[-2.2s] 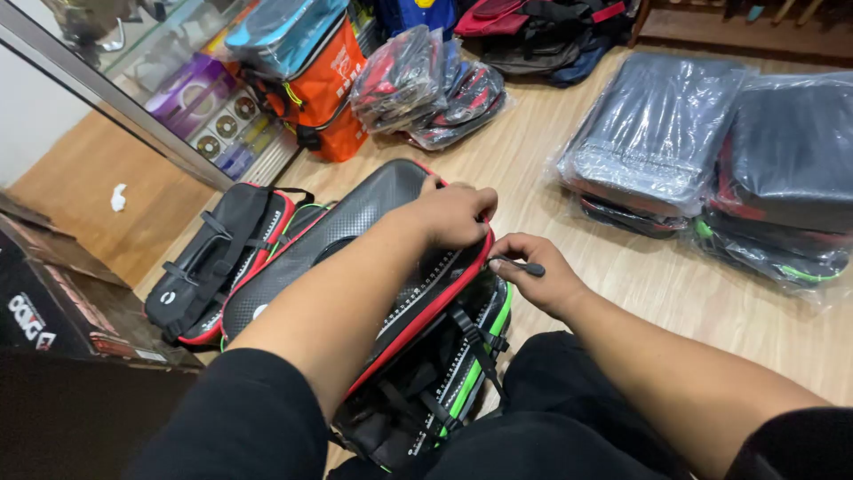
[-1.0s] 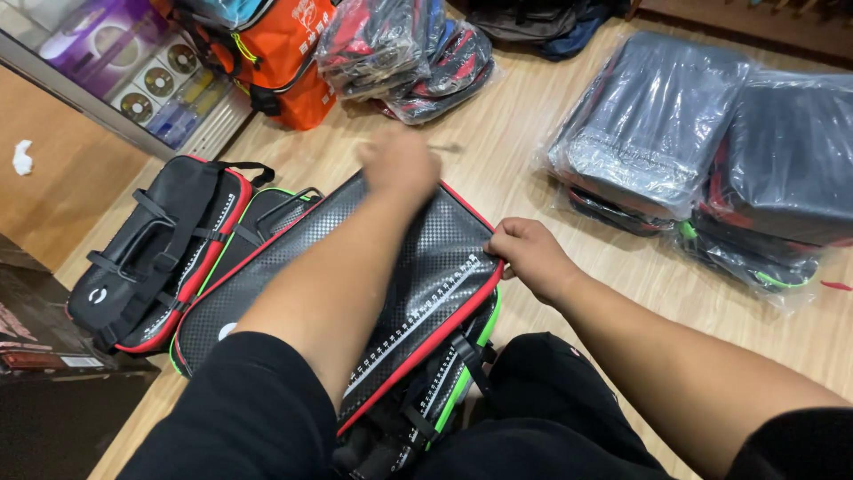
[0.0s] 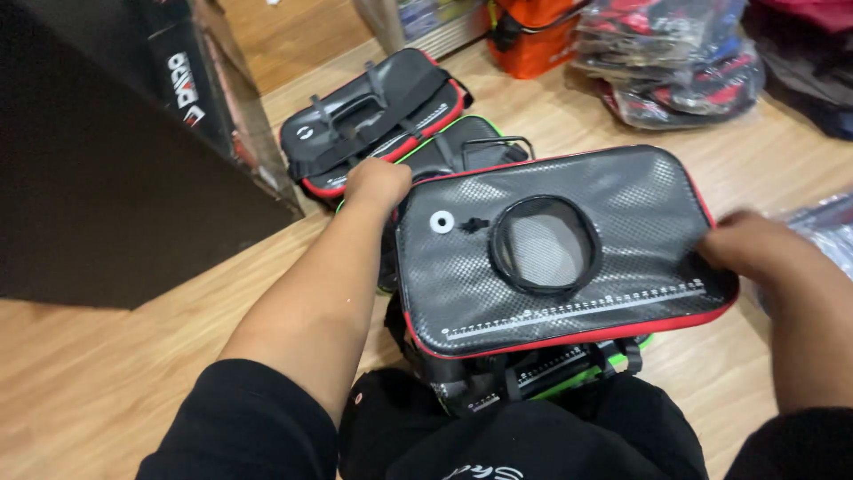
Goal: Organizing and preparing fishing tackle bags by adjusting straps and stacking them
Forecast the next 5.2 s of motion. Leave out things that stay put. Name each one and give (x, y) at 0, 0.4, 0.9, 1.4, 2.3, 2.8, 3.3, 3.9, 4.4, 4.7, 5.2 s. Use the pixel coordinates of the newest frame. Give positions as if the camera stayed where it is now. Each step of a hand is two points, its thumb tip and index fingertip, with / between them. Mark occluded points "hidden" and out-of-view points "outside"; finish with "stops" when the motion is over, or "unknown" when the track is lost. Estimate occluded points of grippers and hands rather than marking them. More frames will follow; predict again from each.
black tackle bag with red trim and round lid window: (553, 253) (551, 233) (543, 209) (540, 178) (589, 186) (660, 93) (655, 174) (599, 184) (594, 195) (635, 149) (573, 204)
left hand: (395, 177)/(387, 182) (387, 189)/(393, 195) (389, 181)/(415, 202) (392, 200)/(412, 204) (381, 280)/(385, 283) (398, 252)/(387, 253) (439, 291)/(464, 273) (555, 358)/(565, 301) (585, 374)/(606, 362) (527, 393)/(538, 377) (584, 135)/(609, 19)
right hand: (715, 252)/(714, 253) (518, 162)/(546, 151) (626, 146)/(669, 108) (712, 131)/(701, 139) (792, 178)/(775, 170) outside outside/(841, 123) (778, 211)/(769, 213) (793, 174)/(772, 172) (846, 147)/(817, 121) (739, 178)/(732, 154)

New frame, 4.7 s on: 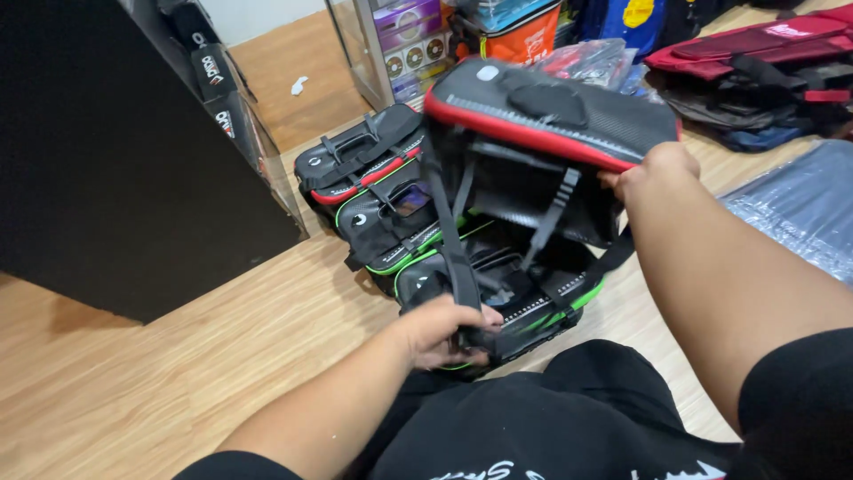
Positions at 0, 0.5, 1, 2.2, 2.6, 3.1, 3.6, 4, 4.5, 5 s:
black tackle bag with red trim and round lid window: (540, 147) (500, 173) (489, 186) (482, 211) (489, 194) (485, 161) (500, 153) (491, 163) (500, 187) (504, 192)
left hand: (488, 319)/(497, 313) (461, 76)/(465, 36) outside (385, 135)/(396, 135) (375, 99)/(389, 99) (436, 31)/(436, 40) (523, 95)/(510, 80) (433, 113)/(409, 81) (333, 112)/(335, 102) (312, 103)/(319, 107)
right hand: (673, 142)/(654, 130) (618, 169)/(613, 158) (610, 188)/(600, 201) (640, 204)/(641, 200) (637, 208)/(634, 207) (574, 123)/(563, 90) (496, 12)/(485, 14) (499, 77)/(479, 61) (635, 149)/(611, 123) (637, 245)/(637, 228)

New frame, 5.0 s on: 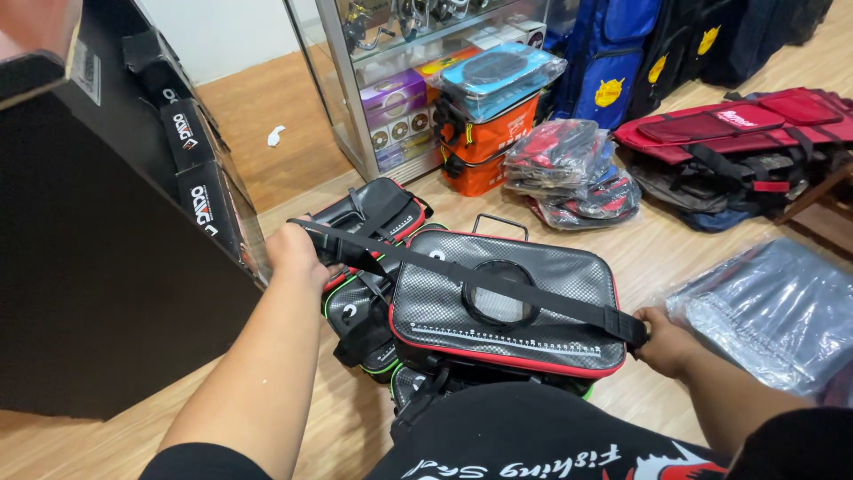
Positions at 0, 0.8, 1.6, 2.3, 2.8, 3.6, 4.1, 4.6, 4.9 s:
left hand: (302, 217)/(309, 217) (433, 255)/(438, 231) (415, 296)/(400, 274) (405, 263)/(407, 237) (418, 283)/(402, 272) (412, 286)/(398, 248) (344, 288)/(346, 287) (441, 242)/(439, 236) (391, 252)/(384, 250)
right hand: (635, 350)/(634, 330) (457, 241)/(452, 211) (475, 270)/(472, 237) (495, 245)/(484, 249) (417, 291)/(414, 244) (440, 269)/(424, 232) (491, 265)/(475, 233) (511, 252)/(497, 214) (539, 282)/(523, 249)

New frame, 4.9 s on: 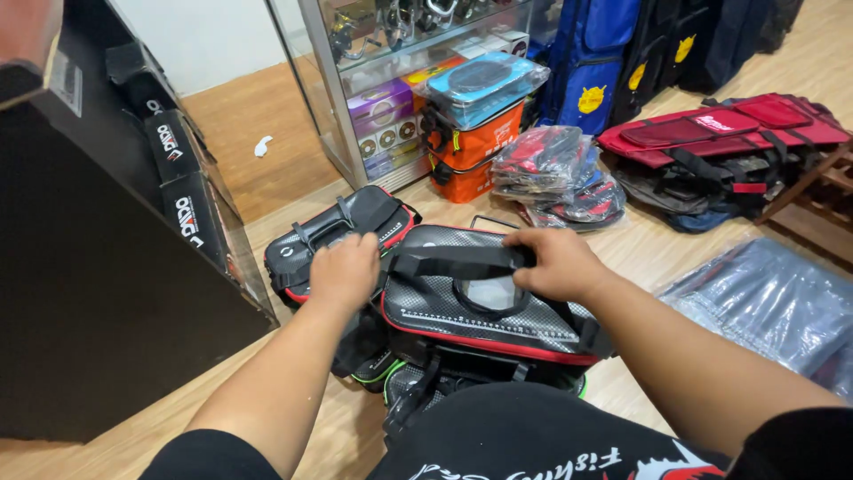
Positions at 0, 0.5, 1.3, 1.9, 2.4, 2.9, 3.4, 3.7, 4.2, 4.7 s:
black tackle bag with red trim and round lid window: (490, 296) (496, 290) (492, 287) (498, 295) (502, 297) (499, 297) (497, 300) (498, 299) (508, 305) (507, 300)
left hand: (375, 253)/(368, 251) (354, 274)/(350, 273) (542, 301)/(541, 277) (546, 281)/(558, 264) (558, 282)/(564, 259) (555, 294)/(564, 273) (550, 299)/(551, 271) (560, 301)/(560, 272) (547, 256)/(549, 260) (527, 267)/(530, 265)
right hand: (521, 279)/(505, 247) (573, 331)/(562, 304) (579, 294)/(557, 266) (603, 327)/(606, 300) (598, 337)/(606, 299) (611, 338)/(616, 305) (593, 349)/(613, 327) (588, 340)/(604, 317) (559, 296)/(555, 269) (593, 303)/(592, 274)

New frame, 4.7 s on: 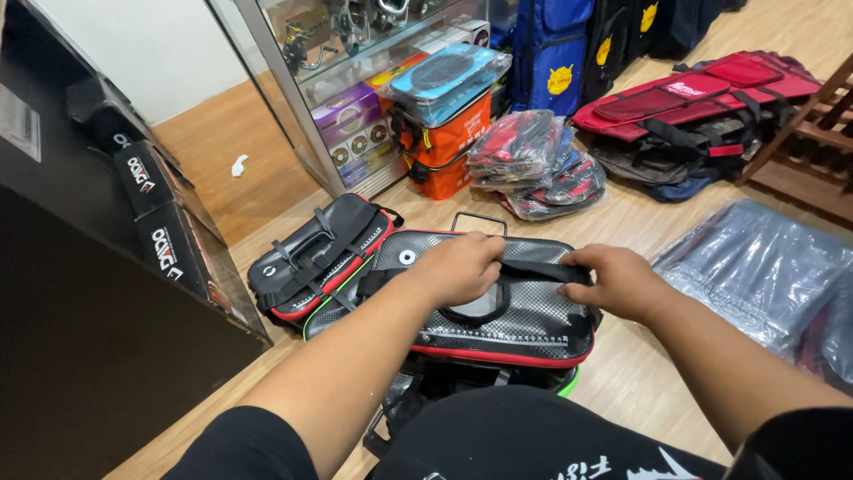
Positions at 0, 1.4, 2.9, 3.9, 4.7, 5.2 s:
black tackle bag with red trim and round lid window: (480, 300) (482, 301) (483, 304) (465, 299) (443, 295) (443, 302)
left hand: (491, 266)/(496, 263) (495, 275)/(496, 268) (468, 296)/(462, 278) (369, 286)/(357, 270) (322, 327)/(319, 321) (337, 319)/(331, 303)
right hand: (567, 292)/(564, 263) (562, 294)/(559, 252) (578, 302)/(582, 275) (560, 261)/(560, 244) (532, 269)/(522, 243) (534, 248)/(521, 229)

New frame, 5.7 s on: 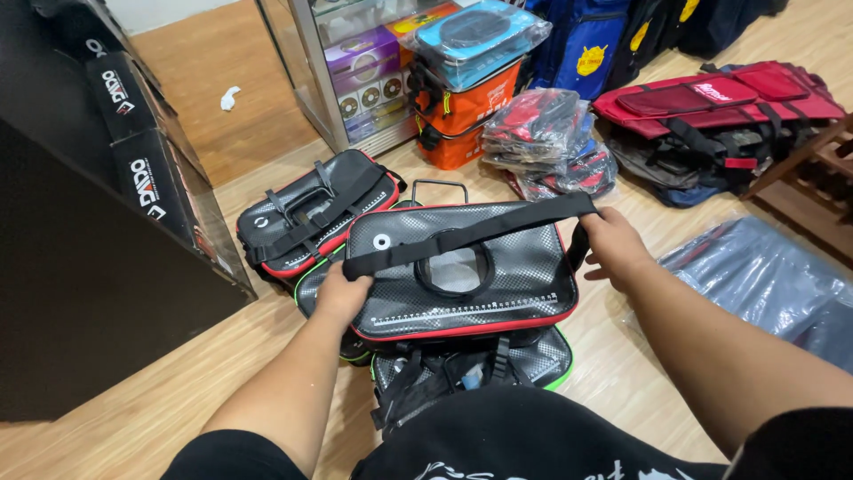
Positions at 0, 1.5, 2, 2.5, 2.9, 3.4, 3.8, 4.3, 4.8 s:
left hand: (371, 280)/(349, 266) (389, 380)/(407, 363) (406, 312)/(406, 307) (413, 314)/(396, 309) (428, 338)/(415, 330) (424, 361)/(425, 347) (433, 362)/(430, 345) (406, 367)/(419, 350) (407, 338)/(410, 344)
right hand: (581, 214)/(584, 216) (529, 368)/(498, 334) (513, 337)/(503, 322) (510, 312)/(511, 318) (506, 340)/(519, 327) (510, 334)/(514, 341) (524, 336)/(529, 331) (517, 350)/(516, 327) (516, 353)/(519, 338)

